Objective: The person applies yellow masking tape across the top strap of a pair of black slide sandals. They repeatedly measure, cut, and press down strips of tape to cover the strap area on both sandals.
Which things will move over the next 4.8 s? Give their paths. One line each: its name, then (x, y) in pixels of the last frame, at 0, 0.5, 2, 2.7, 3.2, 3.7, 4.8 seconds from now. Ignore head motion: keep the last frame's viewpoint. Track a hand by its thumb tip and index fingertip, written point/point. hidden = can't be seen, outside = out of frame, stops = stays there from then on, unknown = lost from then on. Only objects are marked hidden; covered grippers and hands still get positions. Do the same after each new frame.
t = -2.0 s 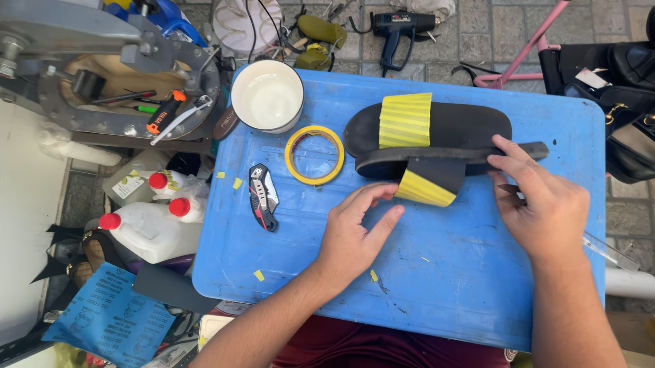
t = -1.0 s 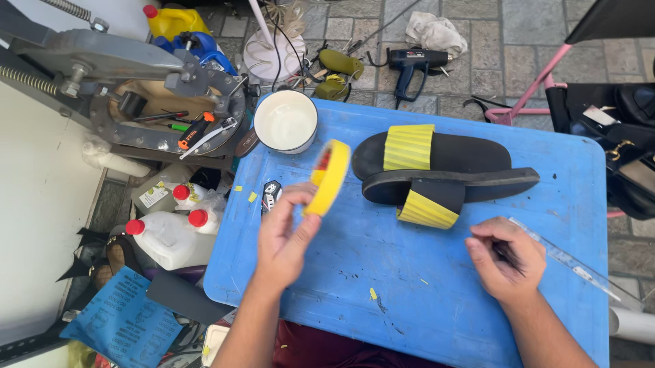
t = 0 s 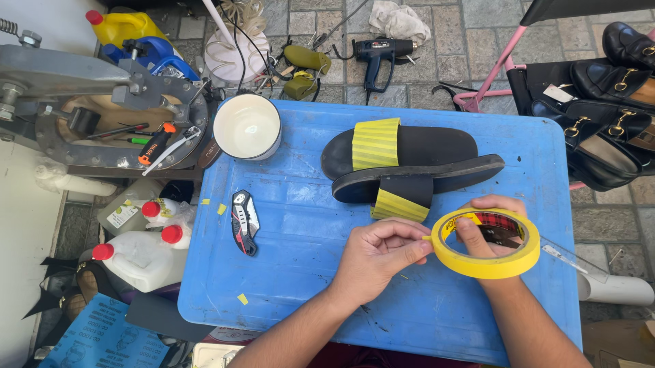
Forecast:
yellow masking tape roll: (486, 243) (481, 238) (422, 255) stops
black slide sandal with partly taped strap: (414, 185) (414, 185) (414, 185) (432, 199) (434, 200) stops
left hand: (423, 249)/(426, 238) (425, 252)/(425, 235) (356, 202)/(338, 172) (388, 216)/(390, 196) (389, 219)/(393, 197) stops
right hand: (460, 221)/(480, 203) (457, 233)/(467, 215) (447, 271)/(445, 253) (446, 216)/(442, 199) (445, 222)/(436, 206) (441, 225)/(432, 209) (446, 219)/(444, 205)

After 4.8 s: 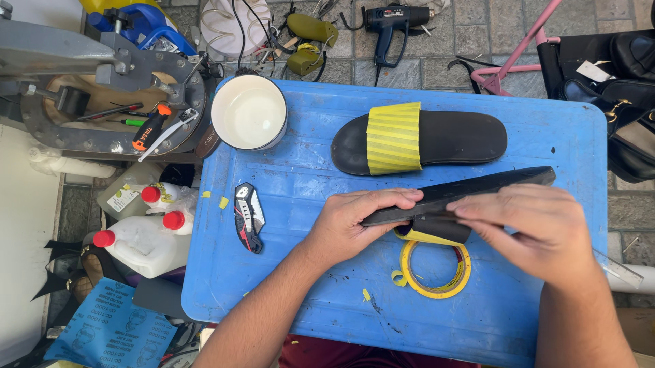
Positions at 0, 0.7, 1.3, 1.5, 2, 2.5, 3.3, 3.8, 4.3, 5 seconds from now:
yellow masking tape roll: (435, 266) (436, 266) (456, 261) (463, 262) (457, 262) (435, 252) (465, 306) (487, 283) (479, 225) (488, 236)
black slide sandal with partly taped strap: (454, 201) (445, 181) (438, 176) stops
black thread snips: hidden (492, 279) (538, 287) (552, 278) (533, 265) (489, 277) (442, 336) (489, 315) (501, 283) hidden
left hand: (404, 222)/(410, 199) (389, 213)/(379, 154) (434, 331)/(418, 263) (437, 295)/(427, 255) (424, 278)/(414, 262) (402, 271)/(403, 255) (430, 278)/(421, 280) (440, 270)/(435, 274) (458, 264)/(454, 264) (461, 279)/(455, 280)
right hand: (466, 223)/(466, 209) (460, 309)/(495, 286) (478, 305)/(521, 298) (493, 298)/(529, 295) (484, 288)/(516, 282) (467, 289)/(489, 283) (448, 322)/(423, 300) (488, 318)/(476, 288) (509, 292)/(492, 263) (482, 284)/(463, 256)

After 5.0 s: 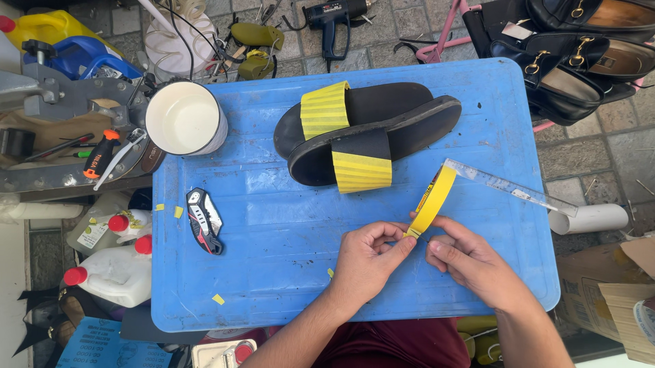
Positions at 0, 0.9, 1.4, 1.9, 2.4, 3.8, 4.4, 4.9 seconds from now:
yellow masking tape roll: (433, 198) (430, 201) (444, 193) (444, 200) (419, 201) (432, 155) (441, 172) (442, 137)
black thread snips: hidden hidden (450, 245) (454, 234) (443, 232) (482, 168) (518, 173) (485, 139)
small yellow tape scrap: hidden (409, 237) (360, 242) (308, 235) (253, 228) stops
left hand: (411, 243)/(407, 244) (411, 245)/(405, 245) (362, 249)/(353, 244) (269, 225)/(262, 224) (365, 260)/(355, 226) (378, 174)/(382, 165) (377, 184)/(379, 186) (326, 153)/(320, 153)
right hand: (434, 244)/(417, 223) (428, 243)/(417, 221) (418, 260)/(425, 216) (427, 244)/(438, 212) (415, 251)/(415, 207) (440, 148)/(464, 152) (445, 150)/(491, 158) (457, 137)/(452, 132)

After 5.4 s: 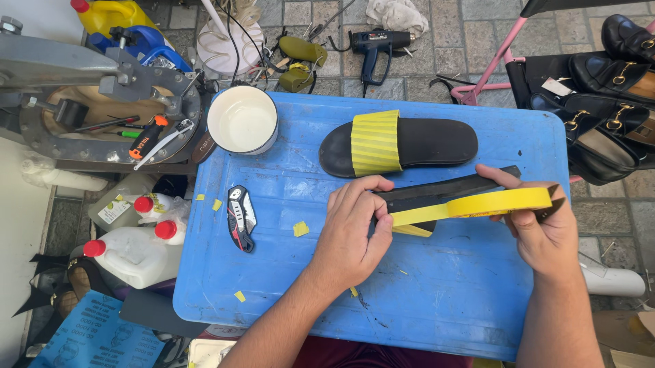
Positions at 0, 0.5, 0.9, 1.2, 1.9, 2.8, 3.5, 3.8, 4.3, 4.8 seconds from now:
yellow masking tape roll: (498, 202) (505, 232) (504, 239) (503, 240) (504, 241) (500, 242) (495, 240) (494, 241) (493, 249) (494, 247)
black slide sandal with partly taped strap: (435, 196) (438, 209) (438, 212) (439, 213) (439, 214) (438, 214) (437, 212) (436, 212) (441, 215) (441, 215)
black thread snips: (548, 206) (560, 237) (561, 245) (562, 247) (562, 249) (560, 251) (553, 252) (551, 252) (549, 261) (549, 261)
long yellow tape strip: (419, 216) (419, 236) (417, 241) (418, 242) (418, 243) (414, 242) (413, 239) (414, 239) (415, 244) (416, 244)
left hand: (389, 221)/(382, 217) (383, 239)/(372, 236) (380, 243)/(369, 243) (380, 245)/(368, 244) (380, 245)/(369, 245) (388, 241)/(374, 234) (402, 240)/(395, 222) (409, 239)/(395, 222) (421, 243)/(399, 228) (428, 242)/(409, 219)
right hand: (520, 214)/(517, 197) (535, 246)/(518, 235) (539, 258)/(509, 235) (541, 255)/(515, 231) (536, 254)/(518, 236) (535, 260)/(523, 245) (527, 260)/(513, 238) (523, 258)/(512, 236) (518, 268)/(516, 250) (520, 269)/(516, 247)

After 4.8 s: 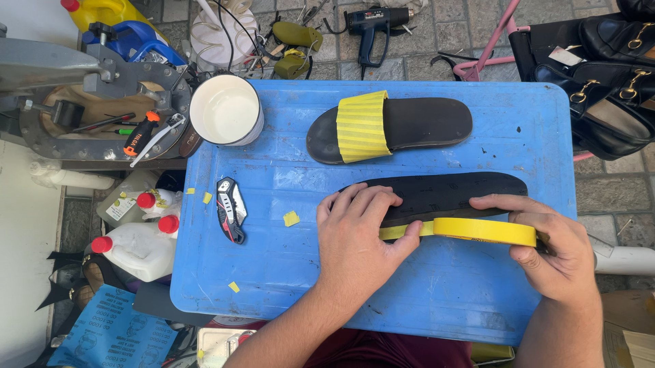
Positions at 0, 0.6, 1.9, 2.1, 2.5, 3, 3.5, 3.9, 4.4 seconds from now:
yellow masking tape roll: (484, 231) (482, 228) (490, 202) (488, 200) (490, 161) (505, 168) (504, 167) (504, 167) (489, 134)
black slide sandal with partly taped strap: (430, 200) (431, 200) (445, 191) (441, 187) (436, 170) (439, 170) (440, 171) (440, 171) (446, 185)
black thread snips: (541, 243) (539, 242) (576, 214) (529, 223) (513, 193) hidden hidden hidden (496, 218)
long yellow tape strip: (403, 231) (402, 229) (404, 223) (399, 219) (409, 206) (417, 210) (419, 210) (419, 211) (425, 216)
left hand: (415, 228)/(394, 205) (419, 225)/(389, 206) (449, 226)/(465, 204) (442, 225)/(460, 203) (449, 200)/(464, 182) (457, 197)/(474, 177) (458, 197)/(474, 178) (459, 198)/(476, 177) (457, 176)/(468, 161)
right hand: (510, 252)/(508, 230) (508, 243)/(501, 225) (539, 204)/(563, 191) (512, 222)/(521, 204) (550, 188)/(507, 167) (470, 230)/(459, 209) (469, 209)/(457, 199) (469, 209)/(458, 200) (455, 214)/(478, 219)

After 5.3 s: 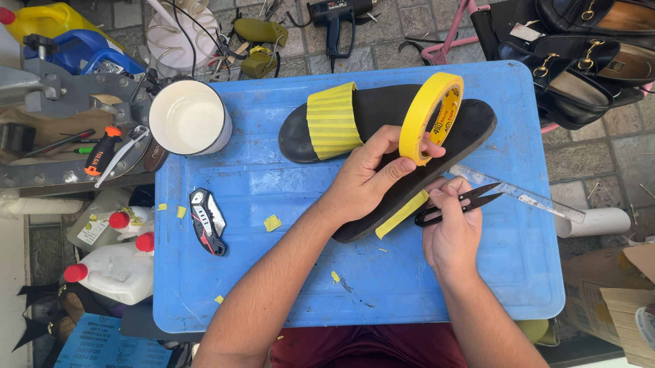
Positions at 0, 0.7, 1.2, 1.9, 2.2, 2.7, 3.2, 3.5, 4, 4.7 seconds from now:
yellow masking tape roll: (431, 118) (262, 138) stops
black slide sandal with partly taped strap: (417, 175) (410, 171) (409, 172) (390, 143) (403, 143) (407, 143) (405, 143) (405, 143) (410, 161) (414, 155)
black thread snips: (458, 205) (458, 204) (465, 204) (440, 173) (448, 178) (441, 182) (409, 213) (404, 222) (450, 194) (440, 206)
long yellow tape strip: (402, 214) (396, 207) (399, 205) (382, 175) (399, 184) (398, 182) (399, 181) (399, 181) (401, 192) (399, 188)
left hand: (414, 162)/(423, 143) (291, 156)/(277, 145) (380, 242)/(382, 179) (382, 207)/(355, 162) (390, 210)/(372, 163) (398, 220)/(378, 165) (394, 221)/(376, 165) (392, 221)/(375, 162) (385, 223)/(381, 165) (386, 220)/(381, 166)
right hand: (437, 193)/(447, 201) (426, 191)/(452, 201) (428, 189)/(456, 199) (430, 191)/(436, 158) (438, 191)/(443, 161) (426, 194)/(428, 177) (401, 223)/(403, 207) (393, 232)/(395, 214) (451, 197)/(439, 175) (448, 198)/(431, 188)

